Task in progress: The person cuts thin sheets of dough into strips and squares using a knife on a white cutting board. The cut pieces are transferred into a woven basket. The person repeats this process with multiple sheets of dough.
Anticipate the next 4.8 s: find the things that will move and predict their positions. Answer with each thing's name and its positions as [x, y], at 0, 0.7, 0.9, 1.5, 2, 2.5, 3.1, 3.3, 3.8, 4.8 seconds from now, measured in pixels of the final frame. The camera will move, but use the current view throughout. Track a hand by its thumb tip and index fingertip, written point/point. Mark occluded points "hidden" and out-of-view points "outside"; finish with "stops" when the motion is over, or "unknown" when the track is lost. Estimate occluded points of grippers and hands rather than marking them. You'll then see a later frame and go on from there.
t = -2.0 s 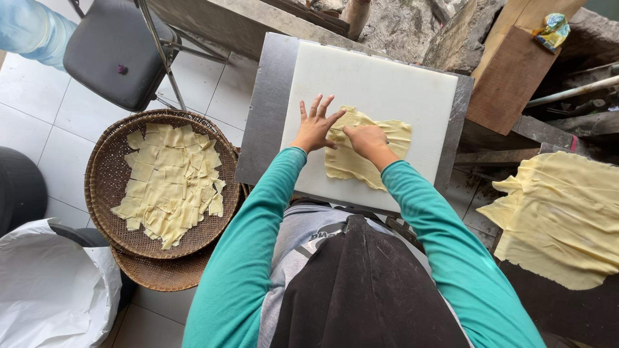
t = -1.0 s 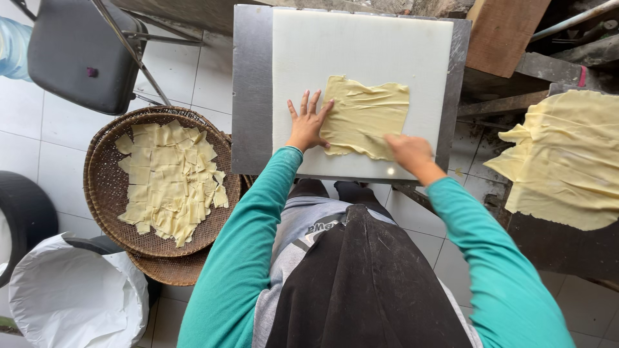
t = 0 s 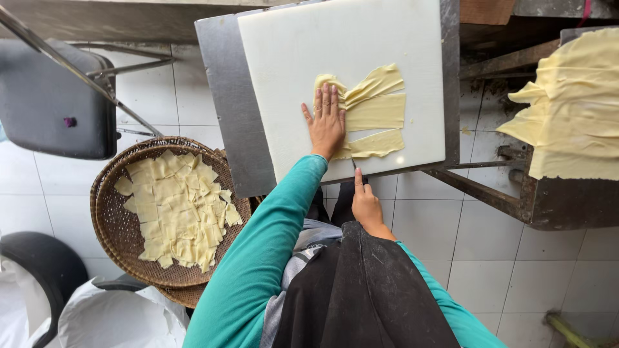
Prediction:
white cutting board: [348, 89] [348, 89] [348, 89] [348, 89] [348, 89] [348, 89] [348, 89] [348, 89] [340, 115] [228, 194]
small knife with teal handle: [355, 167] [377, 152] [376, 159] [386, 115] [395, 75] [382, 84] [379, 106] [450, 126] [437, 147] [260, 111]
small thin dough sheet: [361, 114] [356, 117] [355, 116] [364, 106] [356, 97] [349, 99] [350, 95] [349, 107] [349, 107] [238, 178]
left hand: [341, 111]/[332, 88] [365, 115]/[363, 89] [364, 118]/[361, 93] [347, 142]/[342, 118] [368, 102]/[361, 75] [364, 99]/[363, 88] [364, 88]/[362, 82] [310, 116]/[286, 107] [288, 171]/[259, 178] [236, 284]/[246, 278]
right hand: [358, 194]/[358, 168] [376, 178]/[380, 151] [376, 188]/[380, 162] [404, 131]/[412, 116] [391, 88]/[398, 74] [381, 95]/[382, 85] [386, 125]/[381, 106] [439, 127]/[446, 121] [423, 153]/[439, 143] [255, 124]/[261, 125]

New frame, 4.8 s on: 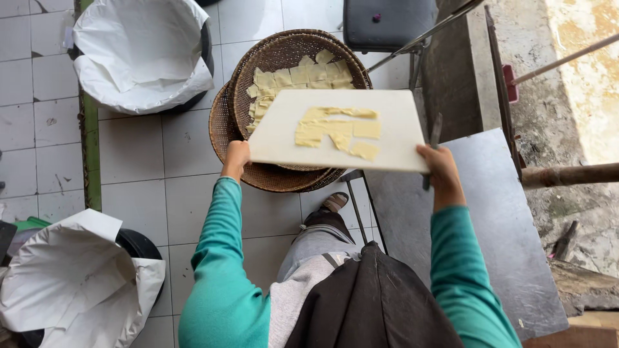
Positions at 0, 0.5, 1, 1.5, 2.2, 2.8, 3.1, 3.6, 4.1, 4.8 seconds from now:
white cutting board: [341, 127] [343, 158] [430, 217] [459, 221] [479, 239] stops
small knife with teal handle: [432, 148] [435, 201] [441, 319] outside outside [437, 232] [479, 295] [491, 249] [516, 261] [525, 270]
wide thin dough sheet: outside outside outside outside outside [495, 244] [488, 247] [478, 237] [473, 241] [486, 245]
left hand: [245, 142]/[251, 152] [246, 169]/[249, 174] [355, 168]/[353, 165] [391, 192]/[395, 181] [473, 268]/[482, 263] [444, 206]/[439, 206] [445, 224]/[444, 208] [426, 213]/[432, 193] [422, 211]/[427, 189] [437, 208]/[454, 182]
right hand: [420, 145]/[416, 150] [423, 198]/[418, 199] [445, 306]/[448, 309] outside outside [436, 226]/[445, 226] [472, 287]/[482, 300] [477, 250]/[495, 253] [510, 254]/[511, 259] [522, 269]/[530, 263]

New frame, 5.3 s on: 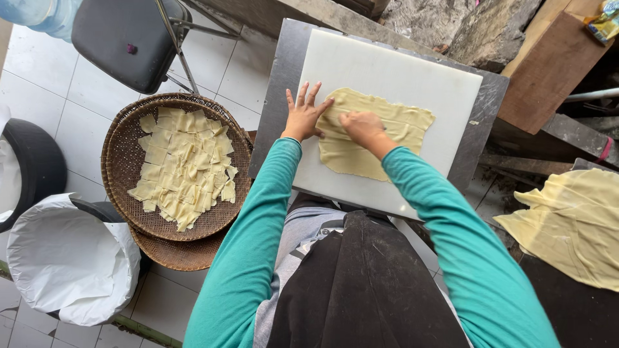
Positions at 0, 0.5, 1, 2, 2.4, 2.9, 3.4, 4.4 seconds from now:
small knife with teal handle: [436, 137] [439, 160] [391, 159] [349, 182] [390, 126] [369, 213] [420, 126] hidden
left hand: [323, 139]/[334, 99] [334, 148]/[335, 101] [328, 158]/[338, 115] [351, 133]/[352, 110] [370, 134]/[372, 110] [378, 137]/[382, 114] [405, 143]/[412, 121] [284, 165]/[268, 158]
right hand: [353, 123]/[351, 121] [448, 165]/[446, 164] [405, 163]/[400, 161] [345, 208]/[353, 182] [388, 137]/[396, 120] [360, 235]/[371, 214] [416, 148]/[423, 130] [552, 281]/[595, 294]

